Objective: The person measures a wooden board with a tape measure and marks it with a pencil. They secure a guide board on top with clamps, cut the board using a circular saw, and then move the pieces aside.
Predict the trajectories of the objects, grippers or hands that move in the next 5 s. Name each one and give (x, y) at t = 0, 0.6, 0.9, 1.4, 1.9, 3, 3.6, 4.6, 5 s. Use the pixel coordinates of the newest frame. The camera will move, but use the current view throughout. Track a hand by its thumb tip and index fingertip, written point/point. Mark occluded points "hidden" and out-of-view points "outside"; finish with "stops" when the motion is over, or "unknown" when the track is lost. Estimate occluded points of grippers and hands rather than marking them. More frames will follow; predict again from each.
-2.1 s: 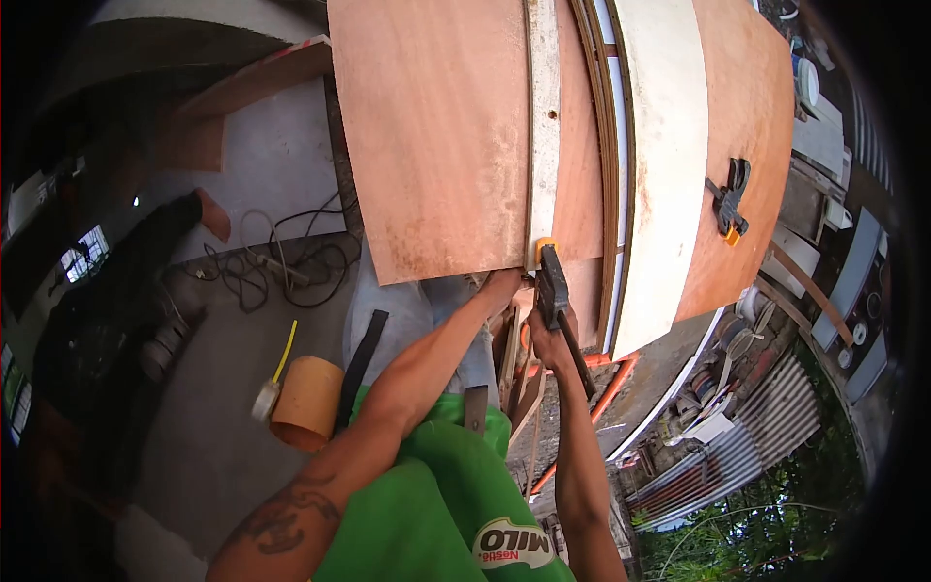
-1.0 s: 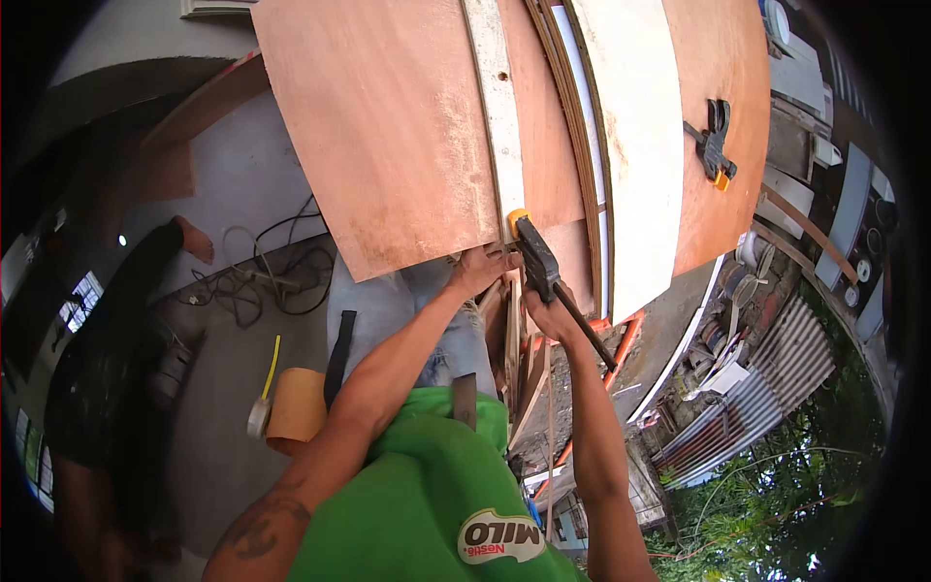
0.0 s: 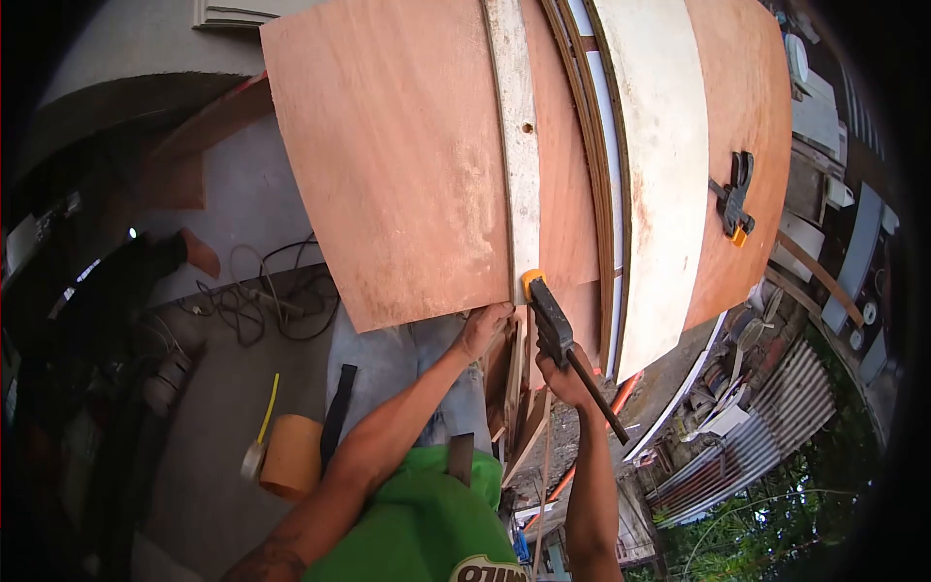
right hand: (544, 361)/(544, 347) (543, 360)/(543, 352) (540, 360)/(541, 355) (533, 352)/(535, 350) (534, 357)/(538, 360) (512, 365)/(524, 353) (512, 363)/(524, 355) (521, 364)/(533, 354) (526, 354)/(532, 353)

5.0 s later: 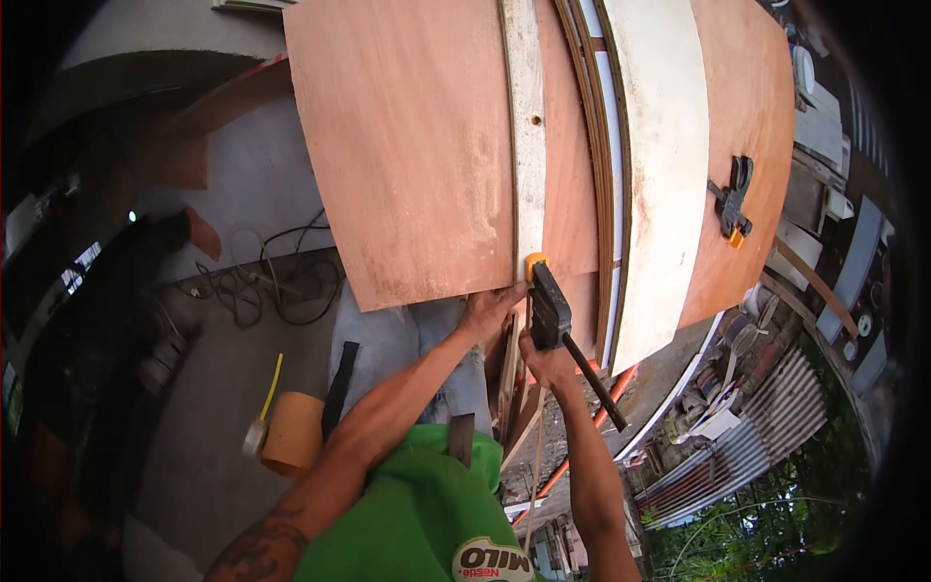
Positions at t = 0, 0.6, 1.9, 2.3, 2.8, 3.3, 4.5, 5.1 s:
black and orange bar clamp: (730, 204) (730, 204) (730, 204) (730, 204) (730, 204) (730, 204) (731, 212) (799, 286)
narrow white wooden guide strip: (527, 95) (527, 95) (518, 86) (518, 87) (512, 84) (505, 79) (491, 76) (507, 76)
left hand: (521, 287)/(522, 275) (496, 215)/(494, 195) outside outside outside outside outside outside
right hand: (525, 339)/(531, 339) (528, 342)/(530, 338) (529, 349)/(528, 344) (531, 349)/(530, 342) (532, 349)/(544, 329) (576, 375)/(582, 351) (732, 189)/(745, 210) (806, 304)/(817, 282)

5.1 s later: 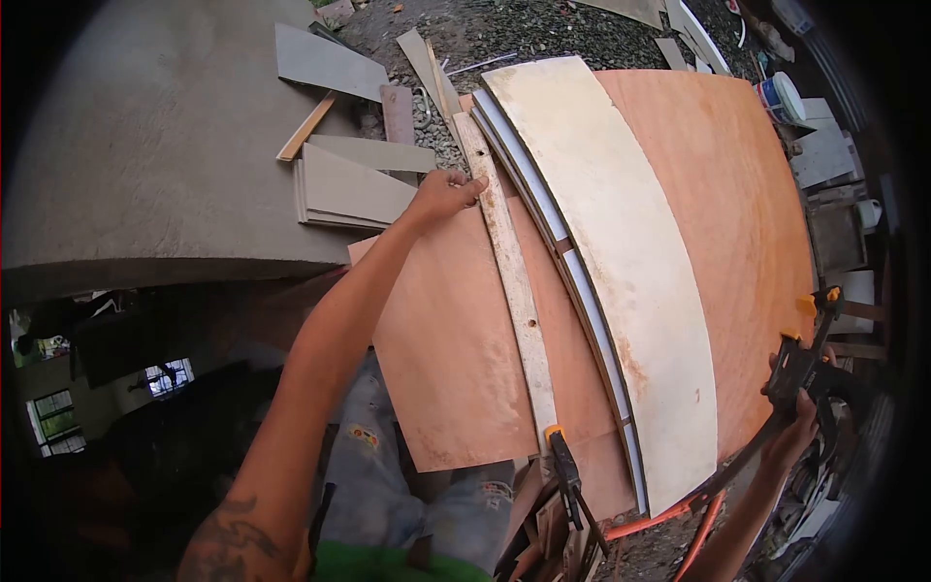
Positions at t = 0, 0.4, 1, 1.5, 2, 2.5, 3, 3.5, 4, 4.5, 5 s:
black and orange bar clamp: (796, 372) (515, 347) (330, 304) (343, 304) (355, 145) (408, 120) (411, 122) (429, 121) stops
left hand: (485, 183)/(473, 192) (453, 254)/(470, 263) (334, 298)/(359, 264) (353, 330)/(364, 254) (398, 147)/(376, 126) (431, 125)/(436, 120) (346, 137)/(356, 138) (449, 103)/(452, 103) (469, 116)/(469, 114) (461, 115)/(465, 114) (460, 118)/(458, 118)
right hand: (804, 387)/(820, 353) (519, 389)/(585, 323) (396, 371)/(366, 370) (288, 327)/(295, 321) (305, 167)/(352, 179) (348, 115)/(373, 133) (353, 135)/(378, 143) (368, 127)/(386, 140) (377, 119)/(399, 133) stops

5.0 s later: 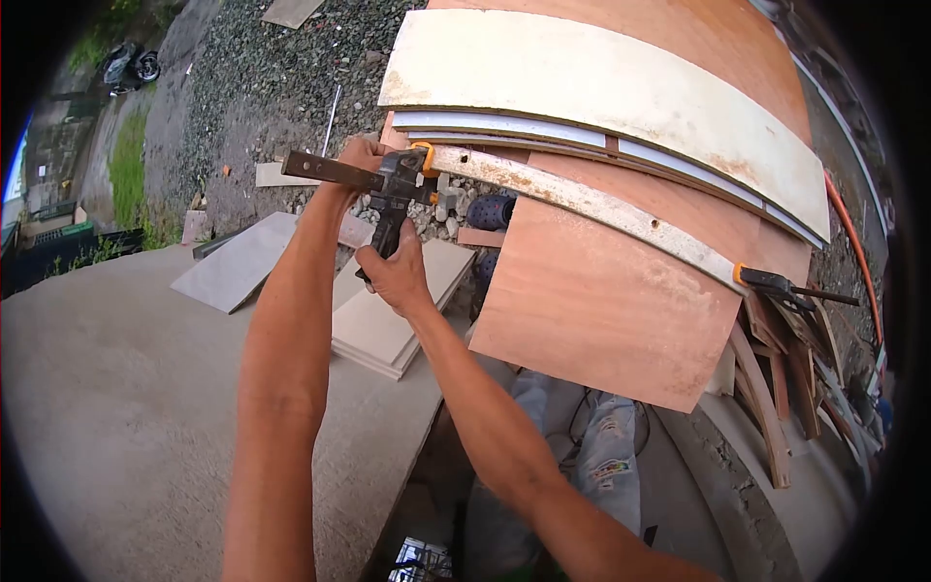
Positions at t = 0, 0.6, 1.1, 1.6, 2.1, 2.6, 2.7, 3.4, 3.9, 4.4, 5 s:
red and grey circular saw: hidden hidden hidden hidden hidden hidden hidden hidden hidden (585, 459) (686, 539)
left hand: (402, 159)/(399, 161) (405, 165)/(410, 165) (405, 163)/(413, 165) (405, 163)/(410, 170) (400, 159)/(408, 161) (318, 213)/(309, 213) (460, 289)/(450, 285) (586, 477)/(581, 470) (554, 469)/(549, 463) (532, 477)/(499, 460) (751, 493)/(727, 478)
right hand: (357, 245)/(379, 225) (357, 248)/(377, 227) (357, 245)/(379, 224) (358, 244)/(380, 226) (375, 224)/(390, 228) (581, 463)/(581, 460) (617, 463)/(622, 460) (581, 363)/(587, 347) (584, 359)/(589, 345) (580, 499)/(573, 474) outside

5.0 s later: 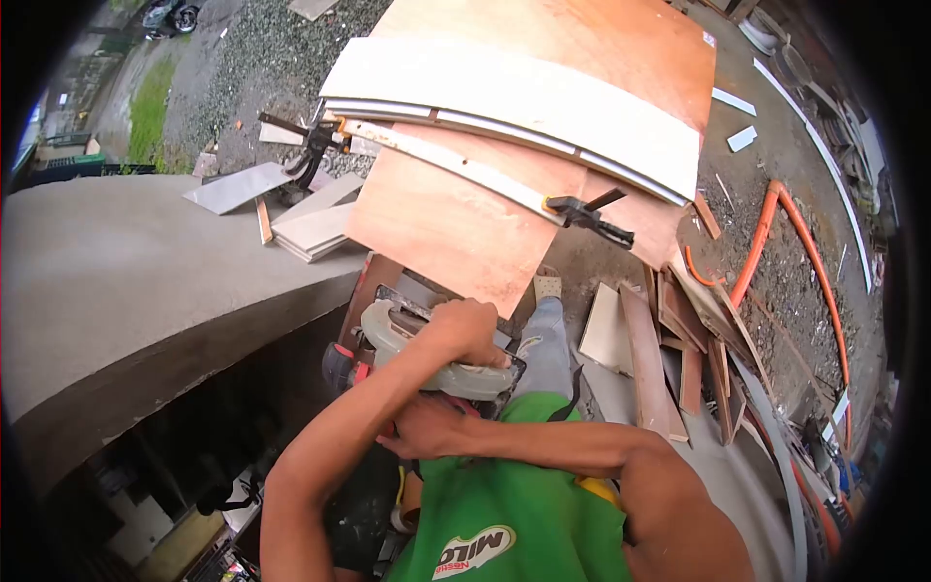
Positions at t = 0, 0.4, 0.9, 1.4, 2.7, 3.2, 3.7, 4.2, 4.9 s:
red and grey circular saw: (422, 361) (506, 324) (591, 301) (599, 282) (583, 278) (576, 276) (572, 272) (562, 265) (548, 259)
left hand: (502, 352)/(473, 327) (601, 332)/(582, 308) (566, 252)/(516, 266) (613, 251)/(565, 269) (606, 244)/(562, 262) (602, 242)/(558, 259) (593, 239)/(554, 257) (580, 231)/(544, 252) (562, 221)/(530, 243)
right hand: (383, 438)/(381, 402) (464, 404)/(454, 372) (561, 372)/(565, 336) (602, 340)/(595, 315) (599, 327)/(588, 307) (594, 324)/(582, 302) (588, 324)/(574, 300) (579, 323)/(569, 300) (567, 316)/(557, 293)

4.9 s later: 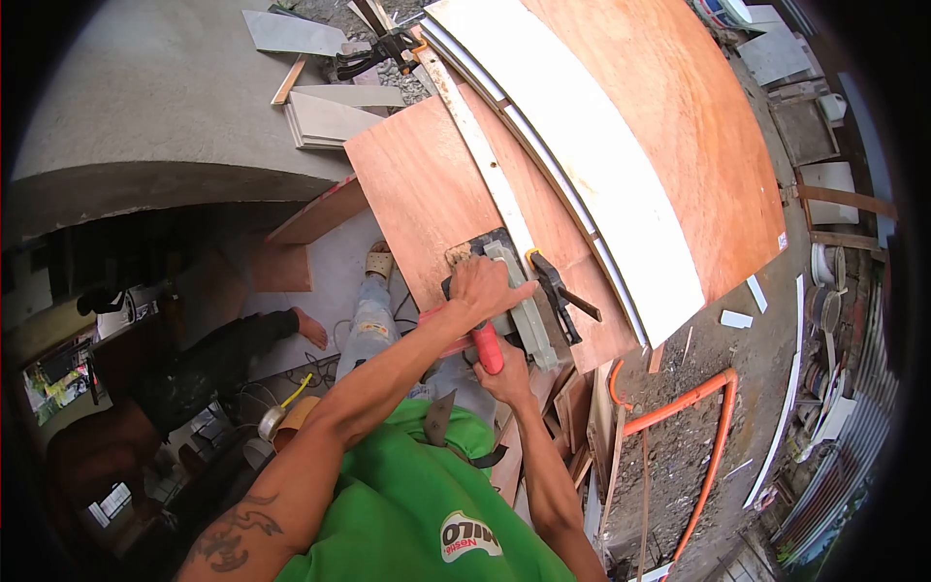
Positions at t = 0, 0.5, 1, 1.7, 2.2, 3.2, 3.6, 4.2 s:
red and grey circular saw: (496, 308) (491, 298) (484, 286) (477, 276) (474, 267) (464, 249) (459, 237) (452, 221)
left hand: (533, 289)/(492, 283) (528, 275)/(484, 271) (521, 257)/(481, 257) (514, 237)/(473, 242) (506, 222)/(470, 230) (494, 196)/(460, 207) (489, 185)/(455, 196) (479, 169)/(448, 179)
right hand: (477, 365)/(483, 340) (472, 356)/(478, 333) (466, 345)/(473, 322) (459, 335)/(465, 310) (456, 325)/(463, 303) (447, 302)/(450, 279) (442, 292)/(445, 268) (436, 277)/(441, 259)

